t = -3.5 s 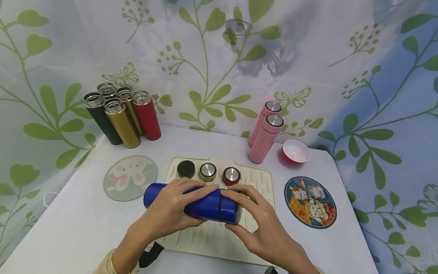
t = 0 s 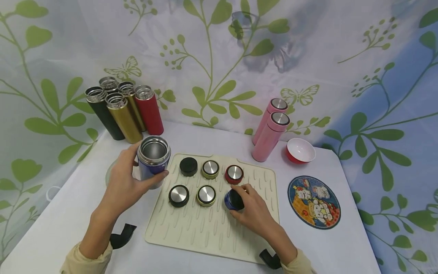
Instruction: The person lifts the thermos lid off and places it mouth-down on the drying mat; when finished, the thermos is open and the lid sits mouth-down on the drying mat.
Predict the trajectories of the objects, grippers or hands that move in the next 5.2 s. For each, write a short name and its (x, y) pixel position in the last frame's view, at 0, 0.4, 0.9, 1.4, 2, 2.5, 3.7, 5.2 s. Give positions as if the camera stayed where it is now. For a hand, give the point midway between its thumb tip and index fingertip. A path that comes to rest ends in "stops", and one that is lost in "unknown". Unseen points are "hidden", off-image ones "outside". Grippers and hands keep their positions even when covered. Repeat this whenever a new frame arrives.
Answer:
blue thermos body: (153, 162) (145, 156) (140, 145) (138, 132) (143, 126) stops
left hand: (159, 159) (149, 151) (140, 137) (139, 125) (140, 118) (138, 117) (135, 126) (235, 137)
right hand: (233, 200) (231, 198) (232, 200) (252, 208) (258, 214) (255, 213) (255, 211) (260, 229)

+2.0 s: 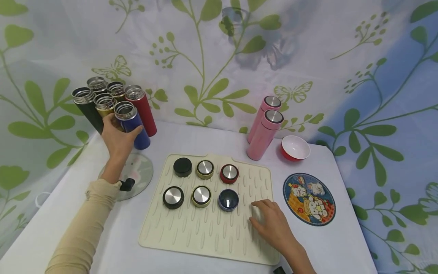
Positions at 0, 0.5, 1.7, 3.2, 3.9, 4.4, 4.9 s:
pink thermos lid: (273, 119) (273, 119) (273, 119) (273, 119) (273, 119) (273, 119) (266, 127)
left hand: (131, 118) (129, 118) (126, 128) (229, 137) (262, 133) (269, 130) (267, 136)
right hand: (254, 213) (251, 212) (250, 211) (255, 228) stops

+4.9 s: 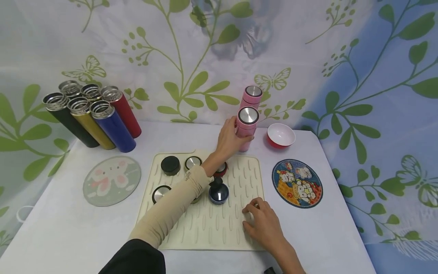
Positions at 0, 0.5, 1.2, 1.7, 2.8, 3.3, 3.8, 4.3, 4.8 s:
pink thermos body: (245, 137) (238, 143) (207, 171) (191, 195) (187, 205) (187, 205) (183, 210) (188, 200) (186, 201)
pink thermos lid: (248, 118) (232, 120) (225, 158) (235, 196) (233, 212) (233, 217) (227, 218) (233, 213) (228, 212)
left hand: (250, 128) (241, 133) (222, 170) (220, 196) (217, 208) (217, 212) (213, 213) (219, 204) (217, 205)
right hand: (246, 219) (246, 219) (247, 219) (243, 205) (230, 208) (227, 215) (220, 223) (228, 203) (222, 217)

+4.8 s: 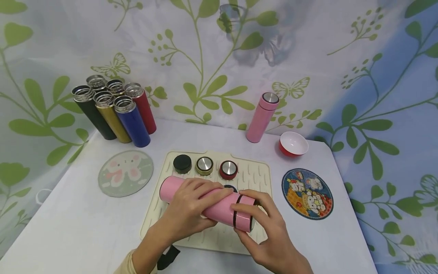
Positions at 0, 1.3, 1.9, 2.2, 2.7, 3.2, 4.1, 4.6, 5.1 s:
pink thermos body: (199, 199) (207, 197) (202, 197) (197, 196) (182, 174) (166, 167) (155, 161) (152, 141) (155, 127)
pink thermos lid: (244, 213) (253, 210) (247, 208) (249, 206) (259, 188) (256, 179) (253, 175) stops
left hand: (229, 206) (236, 204) (231, 204) (222, 200) (191, 175) (174, 168) (162, 161) (154, 138) (154, 118)
right hand: (235, 218) (246, 216) (242, 204) (244, 209) (259, 188) (256, 178) (258, 177) (261, 201) (258, 221)

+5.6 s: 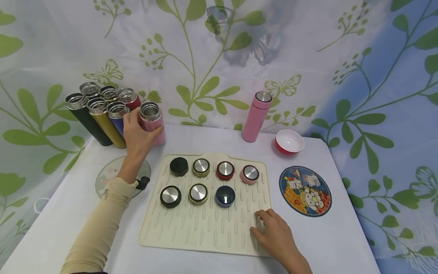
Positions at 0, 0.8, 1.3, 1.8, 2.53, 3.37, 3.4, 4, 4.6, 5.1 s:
left hand: (154, 117) (149, 111) (148, 109) (147, 116) (195, 134) (232, 126) (233, 126) (251, 119) (259, 111) (261, 111)

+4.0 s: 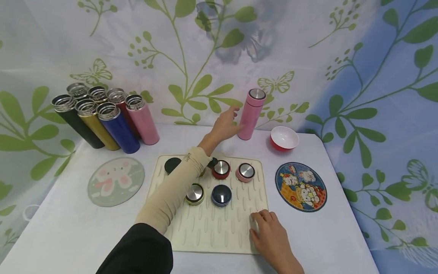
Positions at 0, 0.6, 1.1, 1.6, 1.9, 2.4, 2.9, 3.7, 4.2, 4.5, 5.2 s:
pink thermos body: (249, 121) (249, 121) (249, 121) (245, 125) (240, 122) (228, 125) (212, 146) (197, 201) (191, 210) (186, 217) (178, 220)
pink thermos lid: (257, 97) (256, 97) (255, 98) (246, 105) (240, 100) (232, 88) (226, 112) (242, 202) (234, 213) (225, 224) (223, 219)
left hand: (245, 117) (253, 109) (255, 109) (249, 113) (243, 109) (235, 103) (225, 128) (230, 203) (221, 212) (214, 221) (209, 220)
right hand: (254, 225) (254, 224) (253, 224) (253, 224) (253, 224) (254, 224) (252, 224) (249, 202) (229, 210) (218, 222) (219, 214)

